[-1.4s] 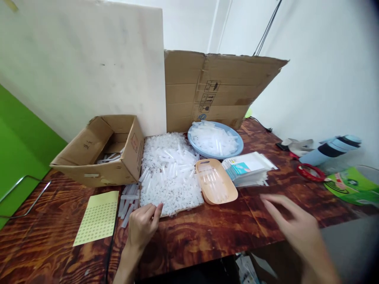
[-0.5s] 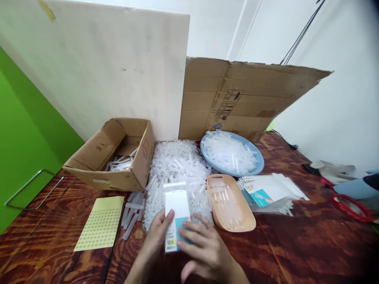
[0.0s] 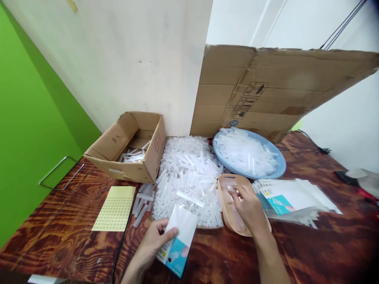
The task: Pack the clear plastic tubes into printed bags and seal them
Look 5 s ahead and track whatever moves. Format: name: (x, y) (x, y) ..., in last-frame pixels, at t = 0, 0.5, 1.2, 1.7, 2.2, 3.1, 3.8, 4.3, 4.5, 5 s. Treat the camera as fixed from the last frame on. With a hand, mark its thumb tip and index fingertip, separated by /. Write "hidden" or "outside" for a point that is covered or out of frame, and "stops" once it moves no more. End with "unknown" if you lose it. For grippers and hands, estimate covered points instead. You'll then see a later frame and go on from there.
printed white and teal bag: (179, 238) (186, 246) (183, 258) (190, 253) stops
clear plastic tube: (233, 191) (198, 228) (185, 267) (190, 262) (190, 262) (190, 262) (190, 262) (190, 262) (190, 262) hidden
clear plastic tube: hidden hidden hidden hidden hidden (189, 220) (206, 203) (201, 200) (196, 211) (196, 220)
left hand: (179, 227)/(179, 232) (182, 222)/(181, 238) (187, 264)/(179, 257) (181, 211)/(183, 213) (182, 205)/(184, 206) (182, 214)/(181, 214) (175, 172)/(176, 174) (187, 195)/(184, 194) (193, 211)/(190, 212) (186, 213)/(189, 225)
right hand: (230, 191)/(228, 190) (203, 216)/(195, 214) (211, 200)/(205, 198) (209, 190)/(207, 187) (206, 189)/(201, 186) (188, 223)/(186, 228) (204, 204)/(200, 201) (209, 206)/(202, 198) (202, 213)/(194, 207) (199, 218)/(197, 218)

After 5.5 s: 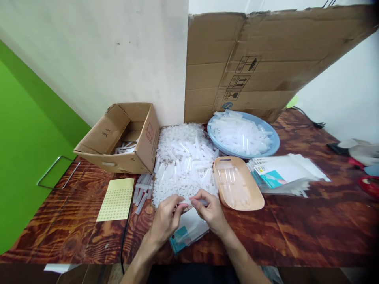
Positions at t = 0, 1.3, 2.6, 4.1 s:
printed white and teal bag: (189, 230) (193, 231) (199, 228) (181, 190)
clear plastic tube: (192, 204) (195, 234) hidden hidden
left hand: (185, 203)/(187, 208) (181, 217)/(178, 228) (189, 197)/(192, 203) (173, 189)/(173, 184)
right hand: (191, 199)/(192, 204) (213, 217)/(198, 222) (194, 206)/(185, 206) (195, 187)/(192, 187)

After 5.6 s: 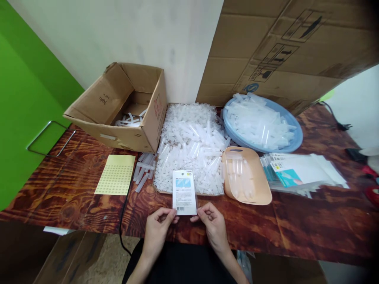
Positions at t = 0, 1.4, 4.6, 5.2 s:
printed white and teal bag: (184, 192) (183, 195) (201, 188) (195, 180)
left hand: (177, 210)/(177, 214) (184, 210)/(181, 212) (188, 200)/(189, 201) (183, 186)/(182, 188)
right hand: (198, 209)/(200, 214) (200, 205)/(201, 204) (200, 201)/(198, 193) (210, 189)/(206, 196)

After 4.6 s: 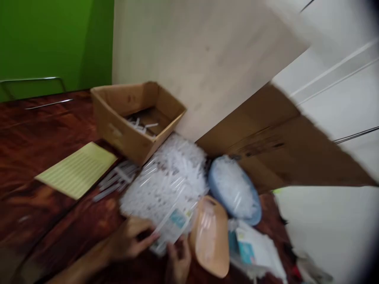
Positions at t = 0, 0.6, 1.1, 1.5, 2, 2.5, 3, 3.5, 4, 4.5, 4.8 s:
printed white and teal bag: (174, 225) (174, 213) (188, 205) (194, 205) (190, 208) (184, 199) (188, 205) (187, 206) (191, 228) (186, 229) (187, 223)
left hand: (157, 234)/(156, 236) (160, 214)/(156, 217) (177, 201)/(174, 193) (183, 225)/(194, 221) (188, 223)/(183, 195) (179, 213)/(173, 187) (185, 210)/(180, 197) (183, 219)/(180, 192) (178, 247)/(191, 240) (184, 253)/(181, 257) (186, 251)/(185, 254)
right hand: (166, 242)/(165, 231) (185, 230)/(177, 238) (200, 208)/(188, 219) (201, 212)/(188, 226) (204, 221)/(189, 234) (196, 212)/(184, 226) (200, 216)/(188, 230) (199, 219)/(188, 234) (198, 234)/(185, 251) (192, 235)/(179, 256) (194, 231)/(182, 251)

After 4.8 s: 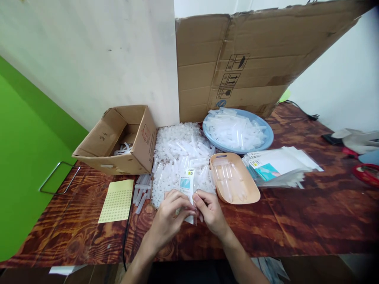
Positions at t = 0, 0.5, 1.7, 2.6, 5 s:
left hand: (194, 210)/(194, 212) (187, 209)/(190, 217) (184, 203)/(178, 200) (177, 206)/(179, 206) unknown
right hand: (193, 195)/(196, 211) (198, 194)/(197, 211) (200, 192)/(198, 207) (195, 206)/(194, 215) unknown

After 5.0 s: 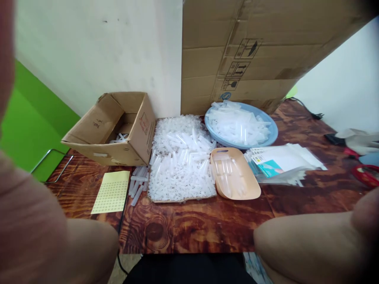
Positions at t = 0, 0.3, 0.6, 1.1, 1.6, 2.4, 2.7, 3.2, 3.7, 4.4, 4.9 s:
printed white and teal bag: (278, 162) (278, 162) (272, 156) (187, 173) (167, 191) (173, 212) (171, 213) (171, 220) (178, 223) stops
clear plastic tube: hidden hidden hidden hidden hidden (213, 180) (197, 190) (167, 228) (174, 232) stops

